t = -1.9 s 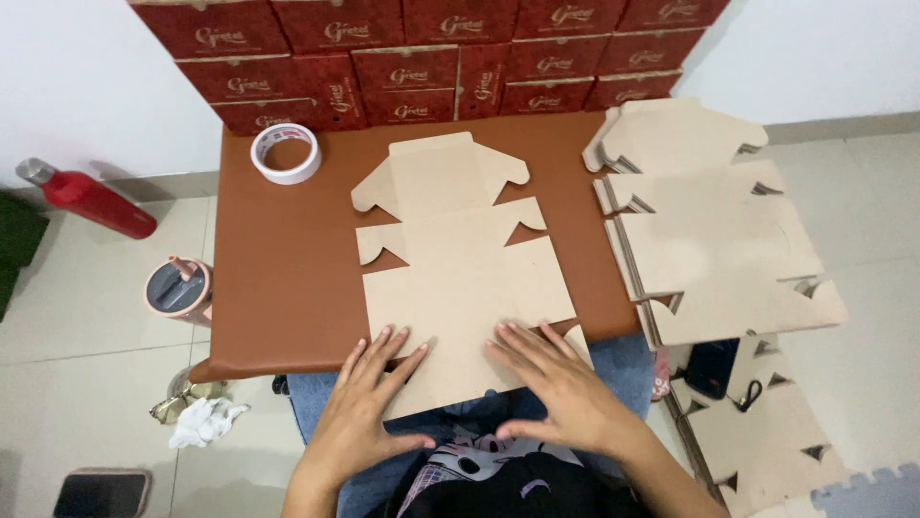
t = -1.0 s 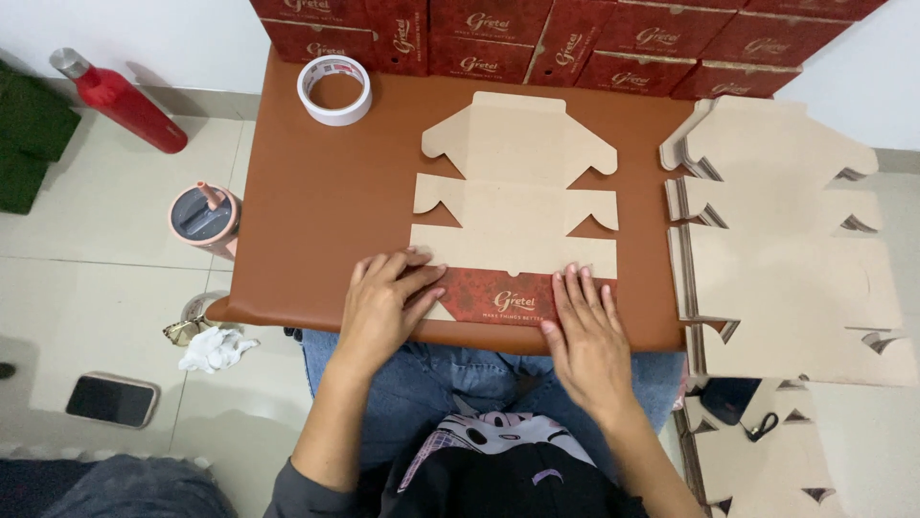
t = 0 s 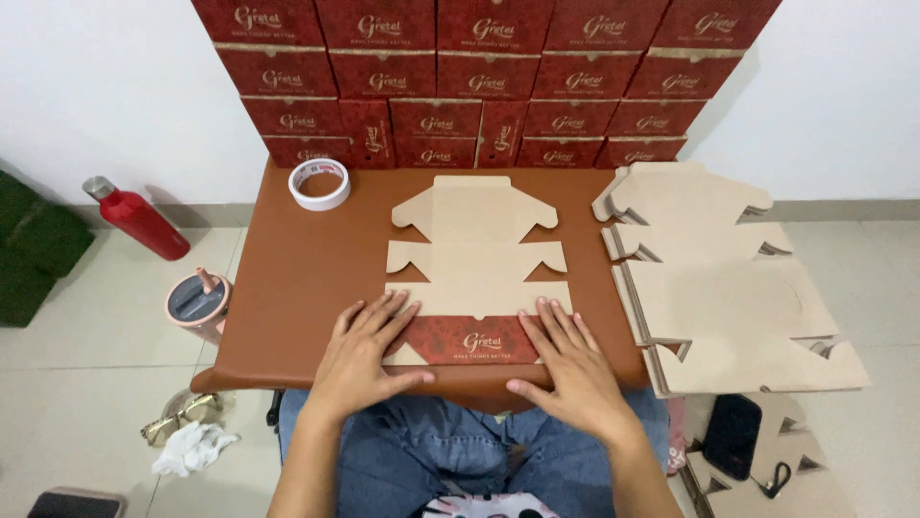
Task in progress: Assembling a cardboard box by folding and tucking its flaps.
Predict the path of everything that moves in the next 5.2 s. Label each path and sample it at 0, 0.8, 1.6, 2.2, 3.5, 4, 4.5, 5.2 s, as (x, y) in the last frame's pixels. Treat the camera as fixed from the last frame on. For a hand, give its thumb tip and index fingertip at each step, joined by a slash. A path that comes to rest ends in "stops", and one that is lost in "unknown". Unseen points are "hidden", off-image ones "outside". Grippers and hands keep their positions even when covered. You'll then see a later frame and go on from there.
red and tan cardboard box: (477, 281) (475, 296) (462, 294) (471, 299) (469, 290) (474, 291) (473, 290) (484, 303)
left hand: (435, 382)/(414, 303) (385, 306)/(372, 319) (378, 307)/(376, 272) (409, 301)/(387, 233) (405, 296)/(409, 276) (401, 295)/(405, 280) (441, 273)/(445, 220) (439, 281)/(429, 212)
right hand: (507, 384)/(524, 312) (553, 321)/(577, 281) (379, 357)/(384, 300) (521, 301)/(547, 240) (518, 289)/(519, 264) (394, 331)/(409, 284) (503, 260)/(499, 231) (467, 278)/(435, 246)

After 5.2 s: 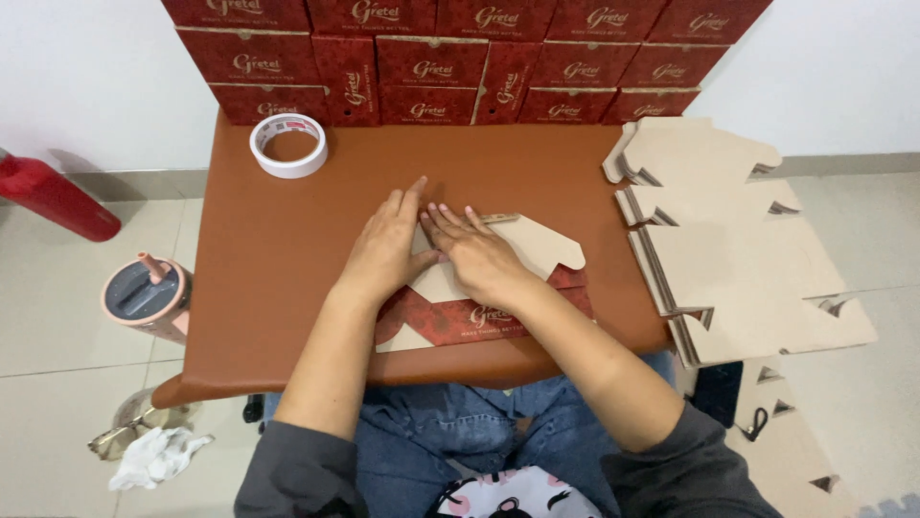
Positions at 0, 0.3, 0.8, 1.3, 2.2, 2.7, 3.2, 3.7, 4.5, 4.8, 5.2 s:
red and tan cardboard box: (486, 285) (475, 279) (423, 266) (382, 282) (434, 282) (447, 275) (442, 276) (454, 289) (453, 286) (431, 299) (409, 296)
left hand: (435, 261)/(421, 182) (433, 257)/(429, 221) (328, 208)/(326, 207) (211, 281)/(207, 277) (357, 325)/(324, 252) (393, 328)/(366, 273) (391, 239)/(356, 194) (462, 365)/(414, 268) (444, 363)/(370, 270) (332, 342)/(310, 280) (231, 357)/(173, 320)
right hand: (466, 257)/(428, 222) (563, 264)/(524, 227) (452, 367)/(445, 308) (492, 298)/(478, 300) (375, 349)/(365, 319) (430, 334)/(431, 293) (427, 333)/(430, 290) (483, 355)/(464, 301) (415, 326)/(418, 271) (487, 323)/(491, 269) (579, 326)/(555, 301)

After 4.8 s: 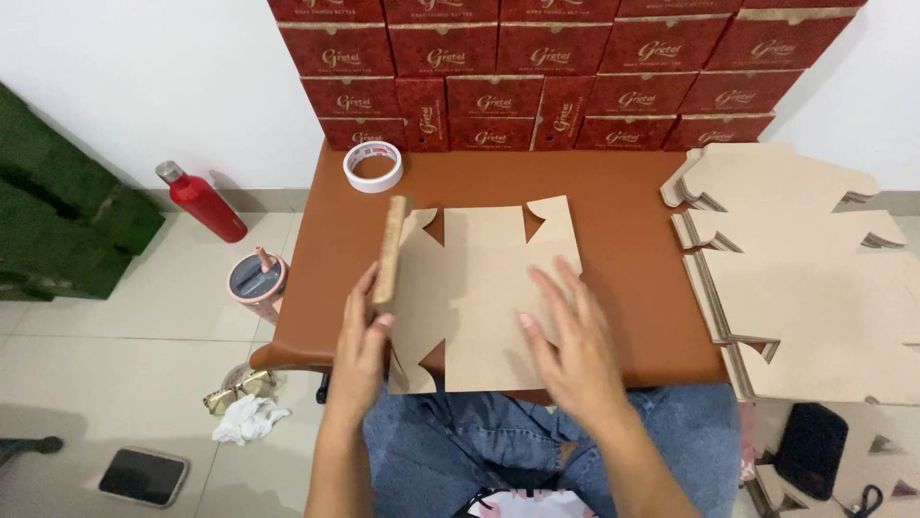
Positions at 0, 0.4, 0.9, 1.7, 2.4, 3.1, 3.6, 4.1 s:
red and tan cardboard box: (477, 295) (459, 292) (468, 286) (459, 284) (456, 268) (456, 265) (455, 256) (446, 257)
left hand: (389, 323)/(378, 270) (310, 326)/(272, 289) (558, 426)/(557, 342) (533, 395)/(552, 336) (465, 323)/(481, 301) (424, 325)/(427, 312) (419, 301)/(419, 267) (354, 331)/(363, 312)
right hand: (526, 322)/(535, 272) (625, 340)/(602, 313) (598, 351)/(592, 320) (613, 355)/(607, 331) (526, 378)/(529, 322) (479, 368)/(482, 315) (433, 357)/(423, 311) (432, 355)/(419, 307)

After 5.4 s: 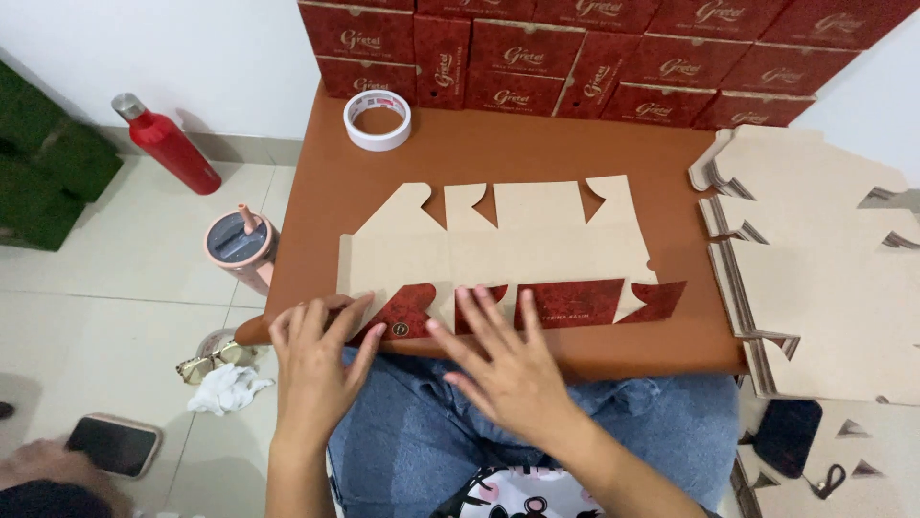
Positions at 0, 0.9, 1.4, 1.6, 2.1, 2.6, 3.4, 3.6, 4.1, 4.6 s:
red and tan cardboard box: (496, 256) (521, 283) (517, 272) (529, 275) (526, 292) (531, 294) (522, 277) (526, 275) (519, 265) (514, 262)
left hand: (381, 329)/(367, 297) (635, 489)/(661, 447) (426, 272)/(459, 249) (439, 327)/(470, 291) (517, 367)/(509, 329) (547, 395)/(549, 323) (524, 307)/(515, 285) (497, 401)/(503, 306) (443, 283)/(448, 242) (386, 287)/(418, 275)
right hand: (442, 375)/(432, 321) (689, 373)/(689, 335) (558, 420)/(545, 404) (655, 396)/(641, 379) (639, 345)/(649, 314) (651, 369)/(644, 328) (556, 362)/(549, 316) (538, 361)/(529, 313) (530, 349)/(518, 307) (438, 336)/(423, 300)

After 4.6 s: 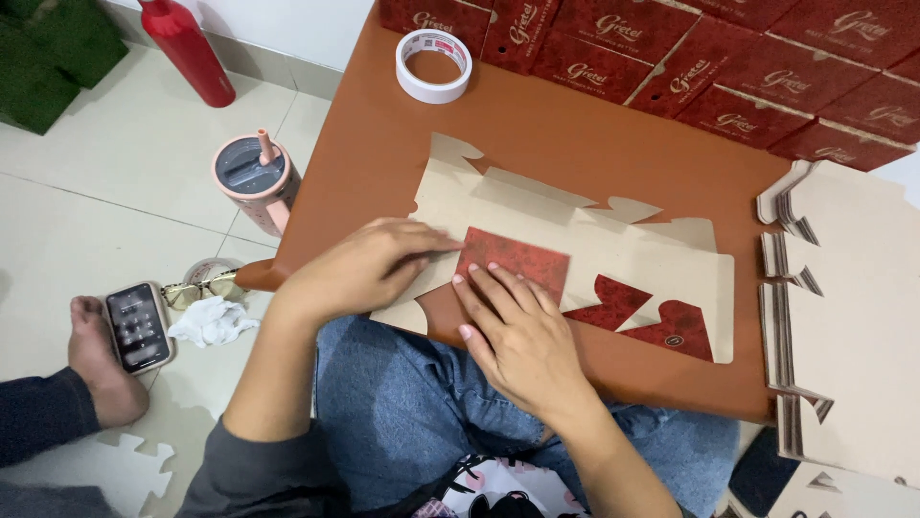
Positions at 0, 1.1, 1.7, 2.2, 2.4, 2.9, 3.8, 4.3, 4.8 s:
red and tan cardboard box: (563, 262) (564, 261) (560, 271) (596, 261) (617, 260) (600, 254) (594, 243) (611, 259) (649, 267)
left hand: (416, 260)/(452, 253) (345, 202)/(369, 162) (325, 195)/(340, 170) (536, 270)/(584, 228) (568, 292)/(571, 278) (603, 315)/(598, 315) (639, 334)/(628, 329) (521, 301)/(547, 306) (572, 384)/(582, 361)
right hand: (462, 325)/(453, 282) (399, 267)/(381, 223) (563, 432)/(538, 446) (807, 413)/(811, 382) (570, 438)/(608, 405) (659, 378)/(670, 373) (632, 343)/(633, 345) (696, 420)/(688, 399) (624, 334)/(631, 310)

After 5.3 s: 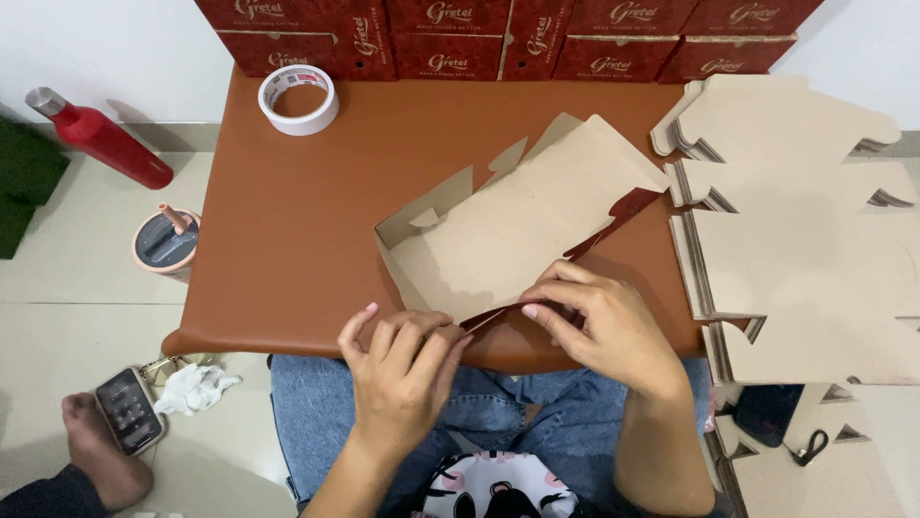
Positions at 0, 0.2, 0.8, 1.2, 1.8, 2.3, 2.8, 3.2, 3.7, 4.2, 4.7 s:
red and tan cardboard box: (517, 227) (521, 231) (515, 246) (516, 250) (521, 244) (521, 247) (519, 245) (499, 248) stops
left hand: (461, 337)/(456, 331) (440, 337)/(450, 321) (419, 326)/(418, 324) (415, 328)/(410, 329) (451, 324)/(456, 288) (441, 310)/(434, 282) (441, 314)/(435, 316) (447, 313)/(441, 316) (443, 318)/(450, 304) (493, 377)/(537, 339) (412, 268)/(417, 267)
right hand: (534, 314)/(527, 308) (505, 312)/(497, 311) (487, 312)/(490, 320) (474, 317)/(472, 321) (504, 313)/(484, 299) (585, 313)/(584, 291) (581, 289)/(566, 289) (531, 303)/(517, 308) (481, 317)/(464, 320) (616, 282)/(614, 251) (514, 369)/(508, 354)

